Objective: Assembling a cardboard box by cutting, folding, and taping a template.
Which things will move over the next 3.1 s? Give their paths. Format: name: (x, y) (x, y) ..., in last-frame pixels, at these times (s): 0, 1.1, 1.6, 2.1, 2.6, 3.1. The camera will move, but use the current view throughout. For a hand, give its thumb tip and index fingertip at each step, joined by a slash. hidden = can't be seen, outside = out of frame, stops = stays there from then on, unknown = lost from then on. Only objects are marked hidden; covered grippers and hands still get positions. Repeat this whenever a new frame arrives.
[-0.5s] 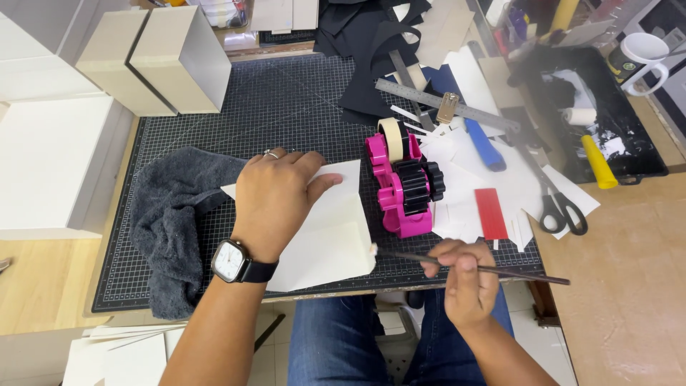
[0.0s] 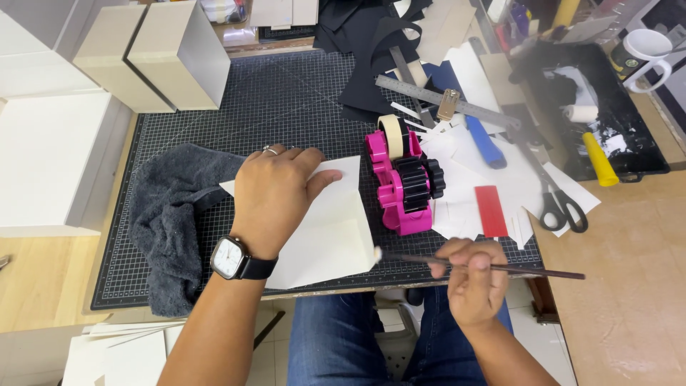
thin dark glue brush: (480, 266) (481, 259) (464, 241) outside (657, 196) (663, 202)
left hand: (339, 175)/(308, 176) (341, 174)/(306, 176) (341, 173)/(307, 174) (339, 176)/(308, 172) (327, 168)/(313, 162) (338, 172)/(331, 156)
right hand: (480, 258)/(459, 259) (479, 250)/(457, 258) (458, 234)/(444, 233) outside/(673, 198) (670, 172)/(651, 168) (480, 268)/(491, 244)

